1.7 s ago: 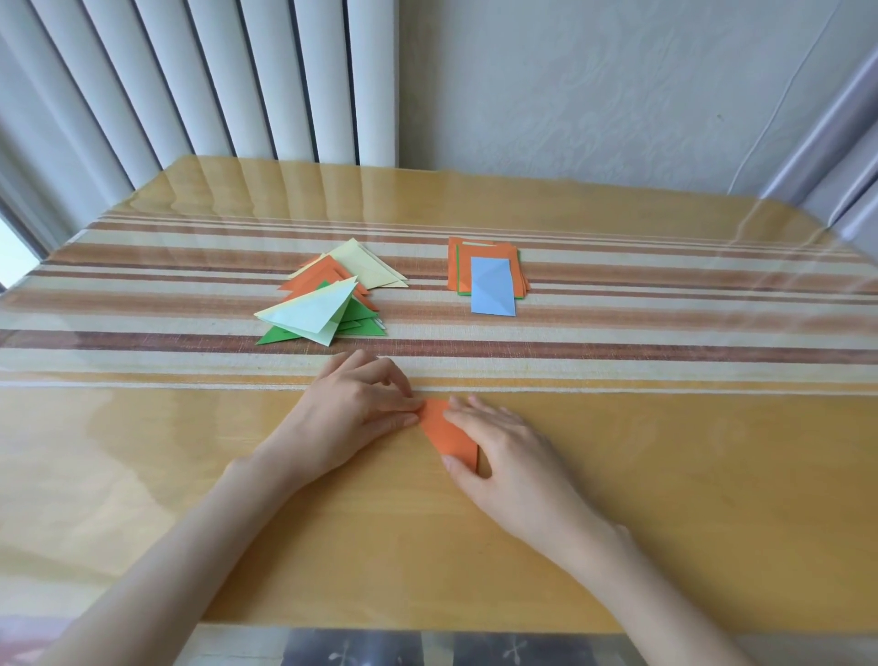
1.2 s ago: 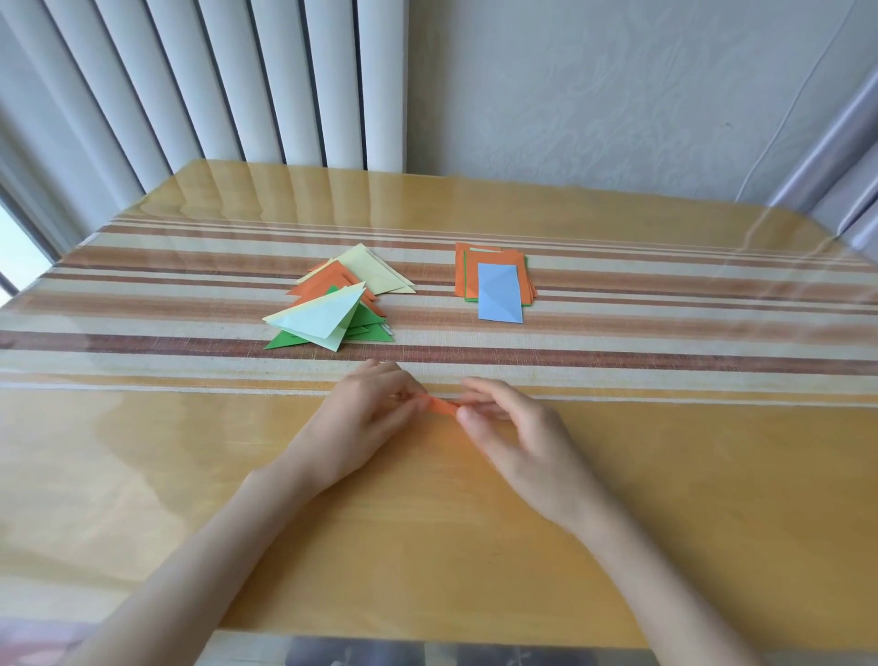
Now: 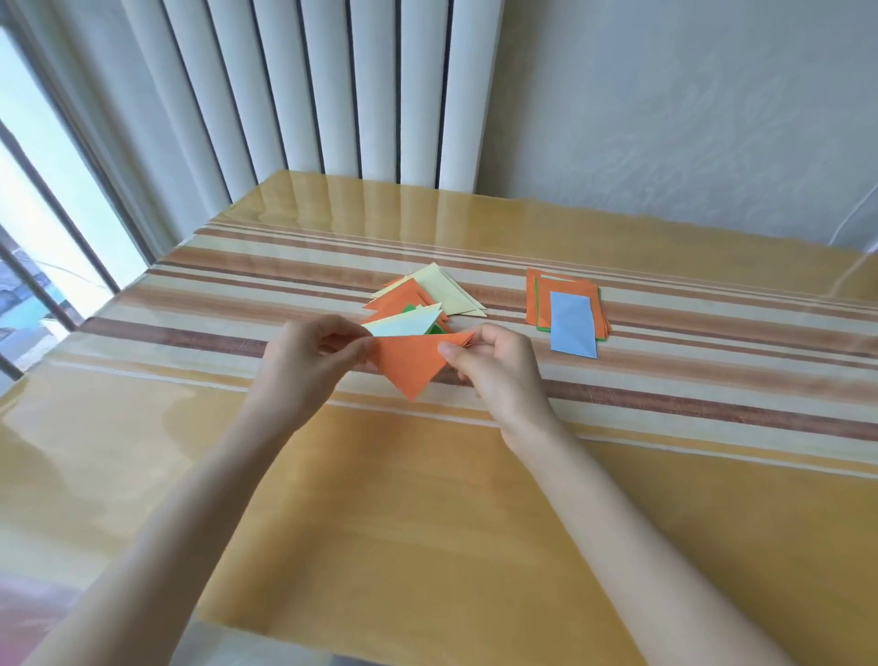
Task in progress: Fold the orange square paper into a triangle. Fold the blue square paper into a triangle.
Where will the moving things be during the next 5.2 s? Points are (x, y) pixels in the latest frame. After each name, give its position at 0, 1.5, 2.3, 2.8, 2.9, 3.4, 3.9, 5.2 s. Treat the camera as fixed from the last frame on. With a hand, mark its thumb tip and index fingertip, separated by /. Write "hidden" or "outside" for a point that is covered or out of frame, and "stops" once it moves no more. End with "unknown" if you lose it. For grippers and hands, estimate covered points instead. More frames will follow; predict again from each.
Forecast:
orange origami paper: (414, 358) (397, 344) stops
blue origami paper: (573, 324) (571, 322) (561, 325) (562, 323) (546, 362) (554, 436) (543, 429) (548, 430)
left hand: (370, 342)/(375, 345) (489, 386)/(495, 380) (506, 394)/(510, 392) (497, 382)/(497, 354) (516, 390)/(506, 338) (539, 455)/(525, 453) (537, 460)/(525, 445) (517, 478)/(527, 457)
right hand: (441, 348)/(445, 350) (559, 346)/(584, 321) (541, 334)/(595, 338) (577, 344)/(590, 345) (570, 369)/(581, 367) (614, 448)/(573, 437) (568, 461)/(574, 468) (608, 417)/(574, 411)

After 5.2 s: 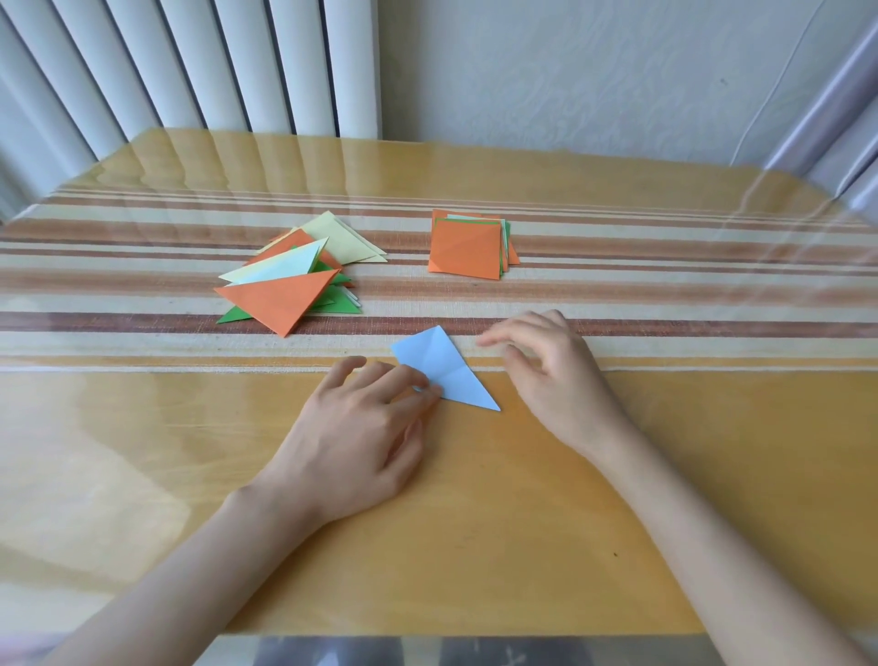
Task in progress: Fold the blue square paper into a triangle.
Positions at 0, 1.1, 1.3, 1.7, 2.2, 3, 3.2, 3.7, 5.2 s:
blue origami paper: (443, 367) (445, 380) (445, 378) (449, 394) (450, 391) (452, 391) (449, 389) (446, 389) (455, 374)
left hand: (413, 421)/(431, 400) (422, 405)/(422, 397) (415, 400)/(422, 395) (415, 401)/(420, 395) (415, 405)/(420, 393) (409, 407)/(420, 394) (402, 397)/(424, 374) (393, 402)/(427, 375) (438, 361)/(416, 355)
right hand: (508, 346)/(473, 344) (437, 349)/(409, 313) (442, 349)/(403, 310) (465, 355)/(443, 366) (500, 360)/(466, 362) (525, 386)/(479, 343) (526, 384)/(487, 331) (475, 416)/(443, 383) (461, 359)/(484, 352)

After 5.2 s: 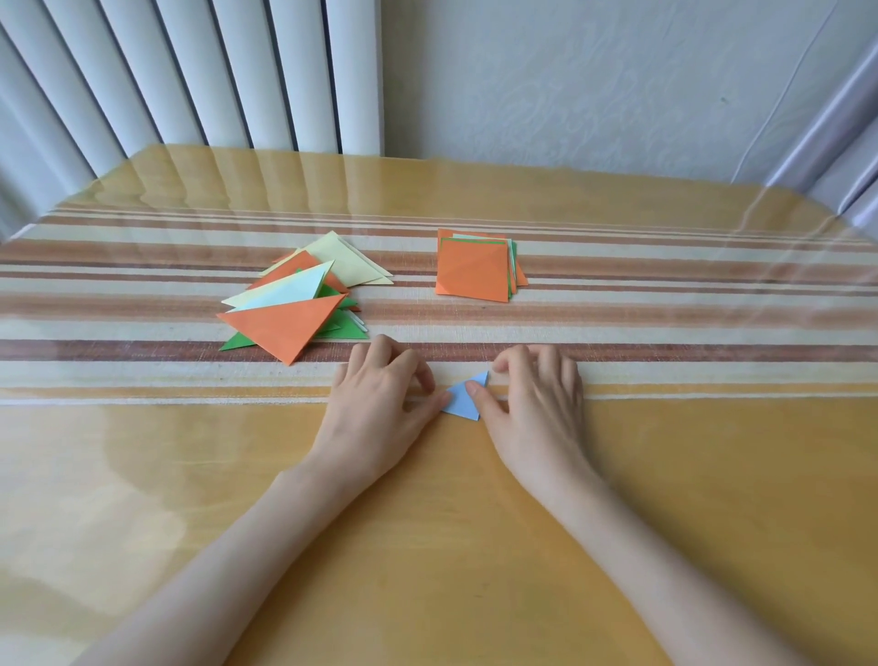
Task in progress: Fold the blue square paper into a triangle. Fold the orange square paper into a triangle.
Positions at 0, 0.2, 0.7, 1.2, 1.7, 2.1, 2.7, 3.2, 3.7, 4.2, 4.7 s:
blue origami paper: (465, 402) (467, 403) (474, 403) (485, 423) (455, 370) (450, 398) (457, 409) (446, 404) (287, 335) (285, 338) (277, 347)
left hand: (448, 390)/(425, 383) (456, 397)/(429, 395) (469, 400)/(465, 407) (475, 422)/(463, 440) (448, 356)/(434, 375) (431, 391)/(411, 395) (420, 408)/(421, 420) (423, 396)/(422, 392) (262, 335)/(255, 338) (235, 335)/(227, 336) (397, 359)/(395, 367)
right hand: (471, 386)/(494, 379) (474, 383)/(480, 370) (459, 378)/(469, 356) (505, 339)/(506, 350) (468, 375)/(475, 391) (470, 390)/(469, 389) (530, 425)/(488, 418) (461, 413)/(472, 418) (309, 327)/(308, 327) (306, 324)/(316, 327) (472, 302)/(486, 266)

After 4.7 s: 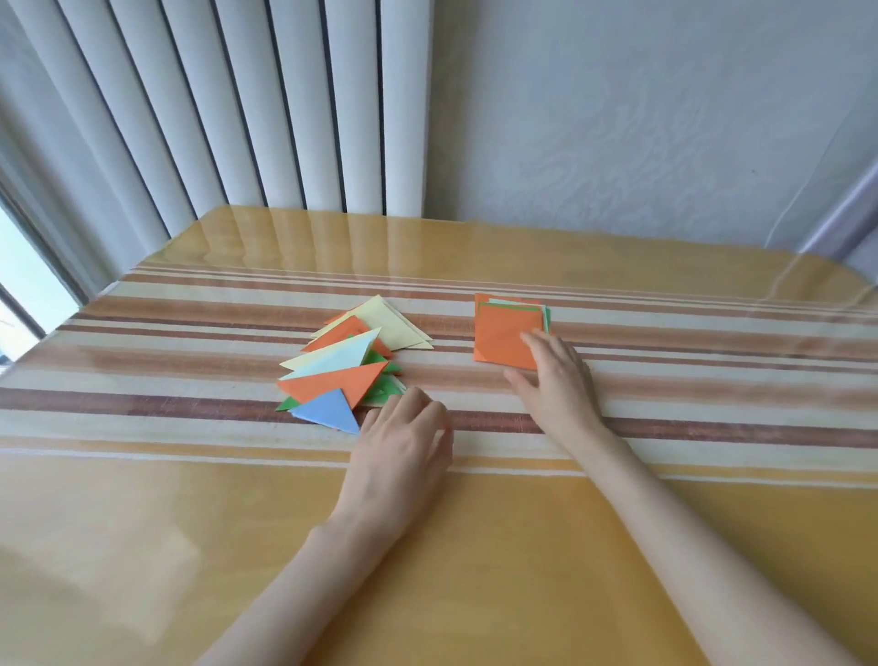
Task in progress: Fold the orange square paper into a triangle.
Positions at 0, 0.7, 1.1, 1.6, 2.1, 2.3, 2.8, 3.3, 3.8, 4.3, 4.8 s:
orange origami paper: (508, 335) (510, 342) (500, 459) (510, 490) (502, 492) (504, 490) (501, 481) (512, 476) (513, 472) stops
left hand: (442, 430)/(438, 436) (446, 398)/(432, 388) (422, 408)/(423, 398) (493, 501)/(489, 474) (493, 549)/(481, 485) (497, 578)/(475, 496) (481, 539)/(475, 507) (501, 506)/(483, 478) (505, 472)/(472, 459) (464, 458)/(467, 453) (464, 518)/(474, 485)
right hand: (509, 369)/(523, 334) (578, 323)/(565, 362) (562, 433)/(586, 483) (571, 475)/(503, 426) (564, 467)/(546, 411) (488, 579)/(489, 495) (512, 535)/(501, 512) (535, 503)/(539, 512) (540, 492)/(560, 519) (538, 491)/(570, 516) (560, 512)/(504, 477)

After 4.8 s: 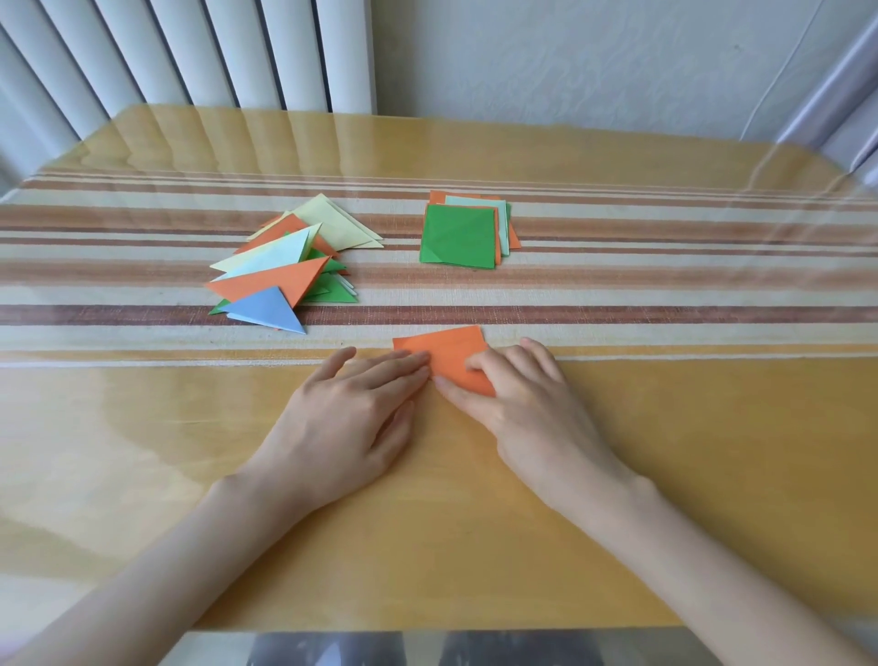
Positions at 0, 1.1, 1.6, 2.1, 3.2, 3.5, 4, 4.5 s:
orange origami paper: (454, 357) (456, 359) (455, 370) (430, 388) (450, 402) (451, 401) (448, 401) (416, 383)
left hand: (409, 405)/(423, 377) (414, 398)/(416, 378) (355, 351)/(357, 362) (371, 353)/(371, 365) (428, 391)/(434, 360) (428, 388)/(430, 362) (467, 448)/(435, 387) (378, 352)/(367, 311)
right hand: (505, 392)/(452, 367) (534, 408)/(477, 390) (443, 330)/(427, 311) (437, 337)/(443, 338) (506, 354)/(458, 342) (500, 359)/(457, 338) (512, 374)/(471, 351) (503, 398)/(466, 379)

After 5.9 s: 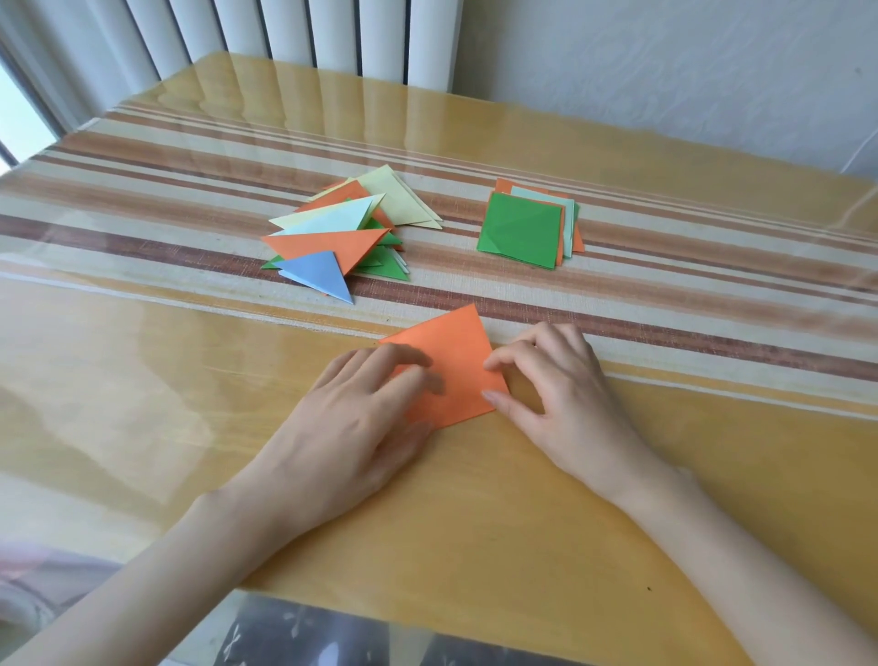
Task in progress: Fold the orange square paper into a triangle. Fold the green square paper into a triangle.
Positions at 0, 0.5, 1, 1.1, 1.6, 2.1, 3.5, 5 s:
orange origami paper: (447, 365) (448, 361) (447, 362) (448, 366) (440, 378) (441, 404) (345, 312) (339, 281)
left hand: (429, 418)/(435, 395) (434, 442)/(443, 412) (466, 468)/(464, 423) (470, 471)/(464, 428) (417, 447)/(409, 444) (427, 456)/(438, 389) (349, 291)/(334, 287) (340, 302)/(352, 278)
right hand: (484, 385)/(490, 365) (468, 397)/(495, 333) (488, 389)/(486, 351) (489, 391)/(486, 354) (497, 393)/(482, 370) (508, 403)/(471, 390) (383, 292)/(377, 312) (464, 296)/(426, 262)

